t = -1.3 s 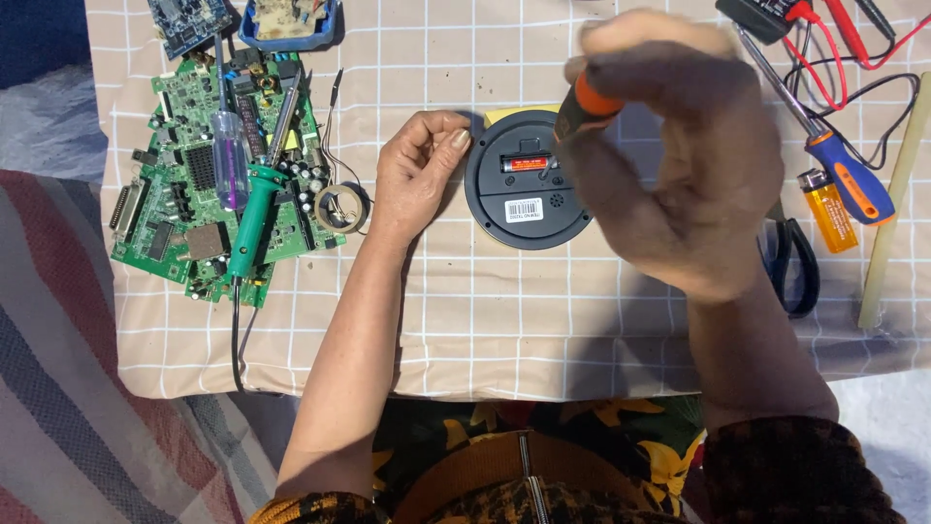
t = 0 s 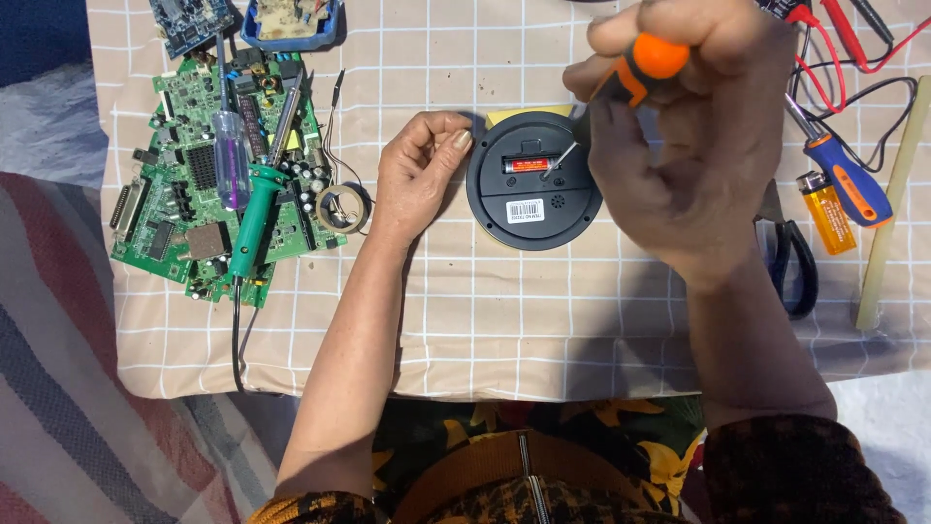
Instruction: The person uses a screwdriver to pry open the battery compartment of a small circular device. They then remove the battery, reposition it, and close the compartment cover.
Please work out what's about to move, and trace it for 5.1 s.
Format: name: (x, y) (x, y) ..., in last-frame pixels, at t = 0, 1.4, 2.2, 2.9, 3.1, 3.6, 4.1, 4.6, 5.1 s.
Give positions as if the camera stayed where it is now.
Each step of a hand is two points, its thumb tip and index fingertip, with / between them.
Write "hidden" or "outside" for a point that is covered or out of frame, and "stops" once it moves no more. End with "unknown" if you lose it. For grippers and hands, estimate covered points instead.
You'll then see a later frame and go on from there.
orange and black screwdriver: (617, 87) (600, 92) (589, 110) (598, 98) (591, 99) (573, 97) (568, 104) (559, 100) (569, 111)
right hand: (611, 105)/(670, 27) (607, 131)/(624, 34) (558, 140)/(604, 38) (569, 122)/(650, 13) (562, 125)/(634, 19) (561, 138)/(619, 43) (578, 127)/(622, 43) (576, 124)/(606, 45) (568, 139)/(625, 60)

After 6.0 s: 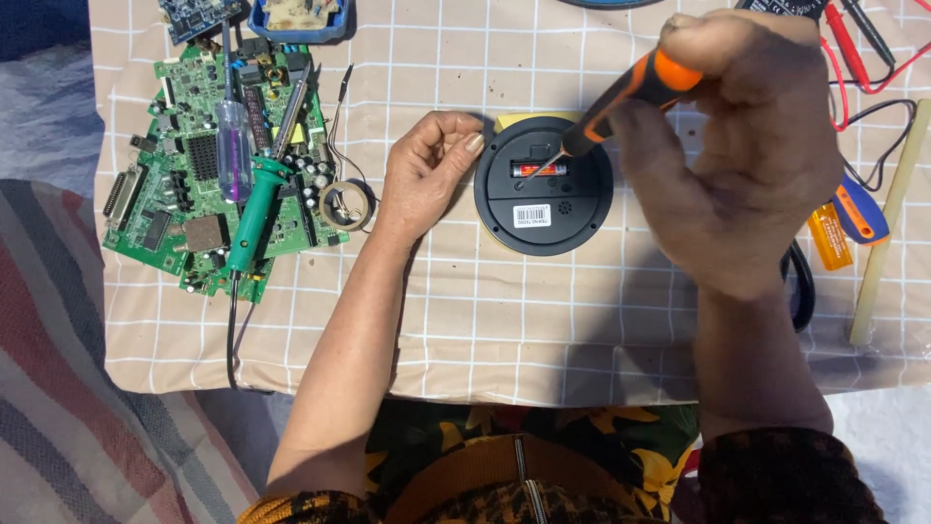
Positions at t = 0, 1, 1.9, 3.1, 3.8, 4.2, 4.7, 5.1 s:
orange and black screwdriver: (618, 105) (595, 122) (609, 121) (603, 119) (579, 140) (590, 120) (586, 119) (580, 136)
right hand: (623, 105)/(689, 49) (598, 139)/(646, 85) (586, 128)/(658, 79) (604, 123)/(657, 88) (560, 154)/(614, 89) (597, 143)/(664, 65) (594, 139)/(642, 78) (586, 155)/(620, 108)

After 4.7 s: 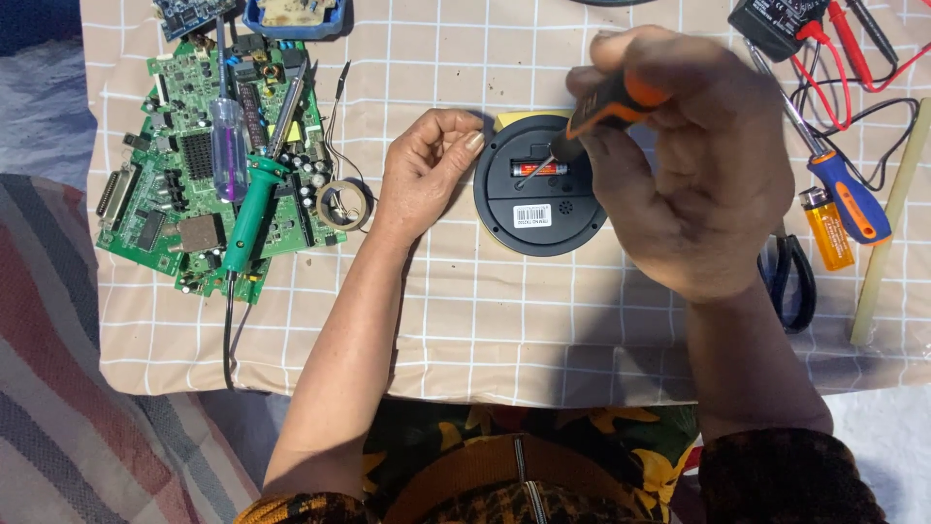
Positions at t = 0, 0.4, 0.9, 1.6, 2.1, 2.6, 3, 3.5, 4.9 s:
orange and black screwdriver: (594, 114) (586, 131) (580, 129) (612, 110) (611, 118) (585, 127) (591, 124) (630, 96) (593, 131)
right hand: (601, 134)/(653, 71) (592, 151)/(629, 102) (579, 151)/(642, 98) (623, 128)/(680, 58) (586, 129)/(655, 86) (565, 157)/(632, 76) (573, 163)/(611, 75) (617, 114)/(703, 24) (596, 149)/(653, 95)

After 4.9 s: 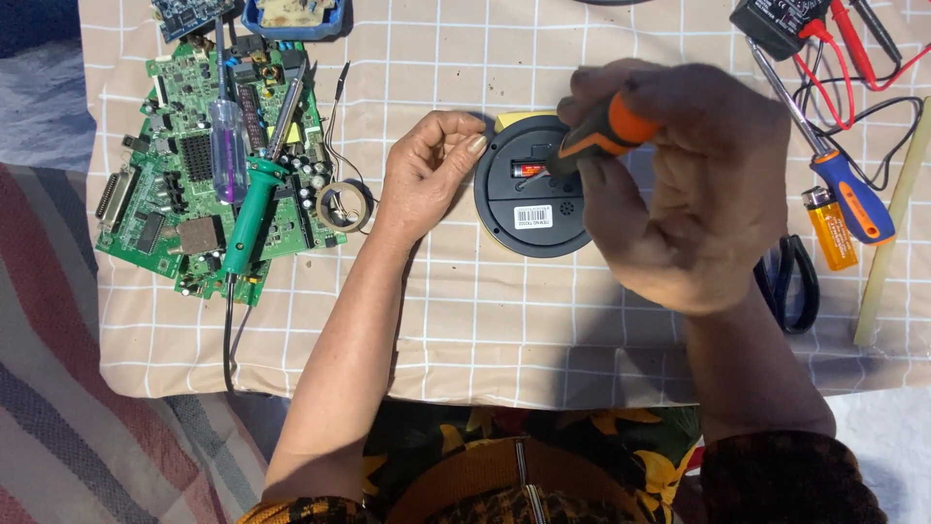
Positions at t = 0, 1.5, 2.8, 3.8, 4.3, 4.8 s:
orange and black screwdriver: (592, 135) (599, 124) (595, 116) (594, 132) (613, 118) (609, 120)
right hand: (595, 153)/(652, 100) (577, 147)/(651, 79) (599, 145)/(656, 64) (594, 164)/(631, 82) (605, 142)/(693, 46) (617, 142)/(666, 80)

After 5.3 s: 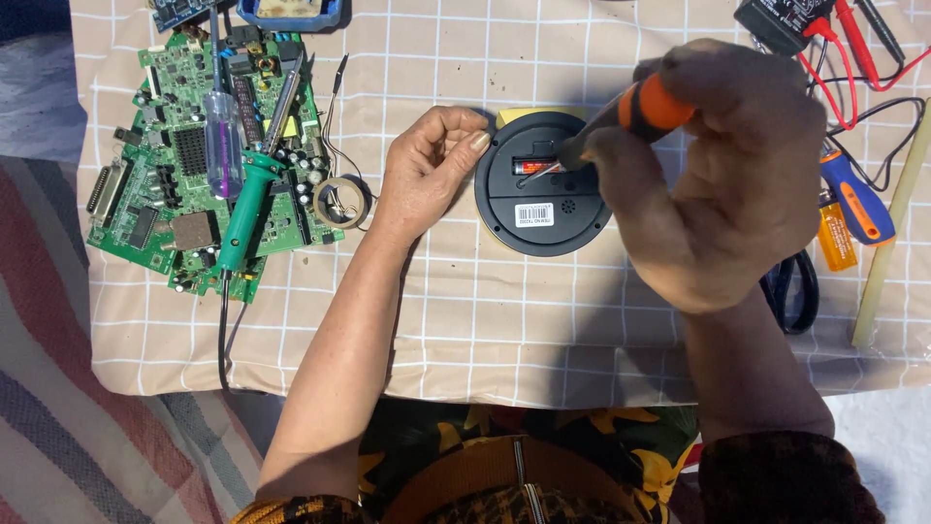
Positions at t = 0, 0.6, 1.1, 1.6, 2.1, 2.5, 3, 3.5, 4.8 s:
orange and black screwdriver: (617, 119) (614, 116) (575, 136) (554, 120) (514, 112) (570, 124) (597, 107) (579, 115) (583, 131)
left hand: (486, 144)/(484, 125) (487, 143)/(485, 125) (463, 133)/(465, 97) (537, 163)/(548, 95) (543, 160)/(520, 113) (553, 172)/(559, 116) (576, 160)/(600, 97) (563, 165)/(549, 121) (586, 185)/(556, 140)
right hand: (613, 129)/(688, 78) (613, 128)/(666, 77) (605, 149)/(604, 100) (584, 135)/(577, 74) (571, 126)/(570, 118) (571, 143)/(604, 85) (607, 125)/(635, 73) (556, 160)/(603, 84) (543, 170)/(571, 122)

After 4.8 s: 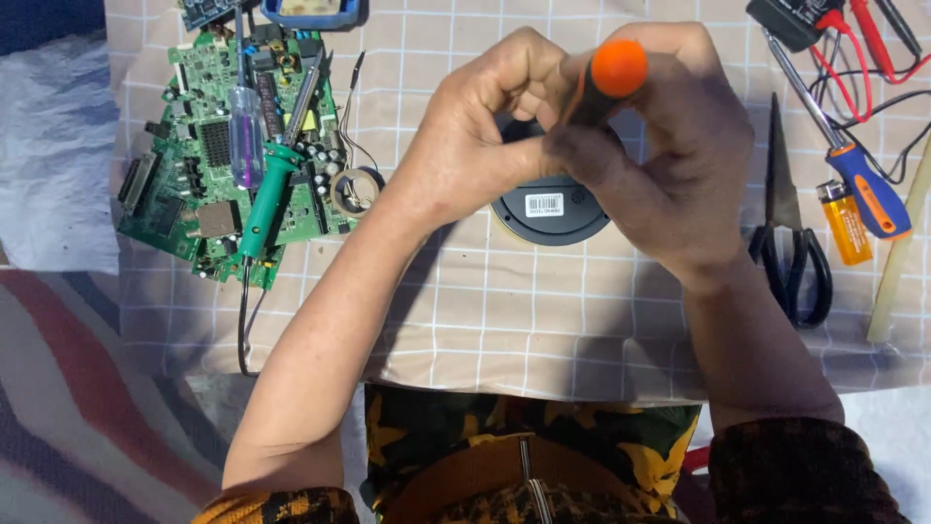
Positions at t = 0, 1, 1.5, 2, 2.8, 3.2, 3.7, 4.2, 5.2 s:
orange and black screwdriver: (586, 102) (613, 62) (630, 77) (663, 117) (629, 116) (619, 118) (620, 120) (606, 135) (599, 123)
left hand: (589, 160)/(558, 112) (514, 128)/(501, 112) (497, 119)/(489, 97) (494, 119)/(486, 98) (503, 119)/(497, 98) (513, 127)/(506, 103) stops
right hand: (543, 143)/(573, 92) (577, 100)/outside (630, 88)/(673, 114) (705, 99)/(697, 52) (655, 108)/(713, 57) (627, 130)/(687, 74) (629, 109)/(682, 88) (595, 151)/(671, 103) (599, 147)/(653, 90)

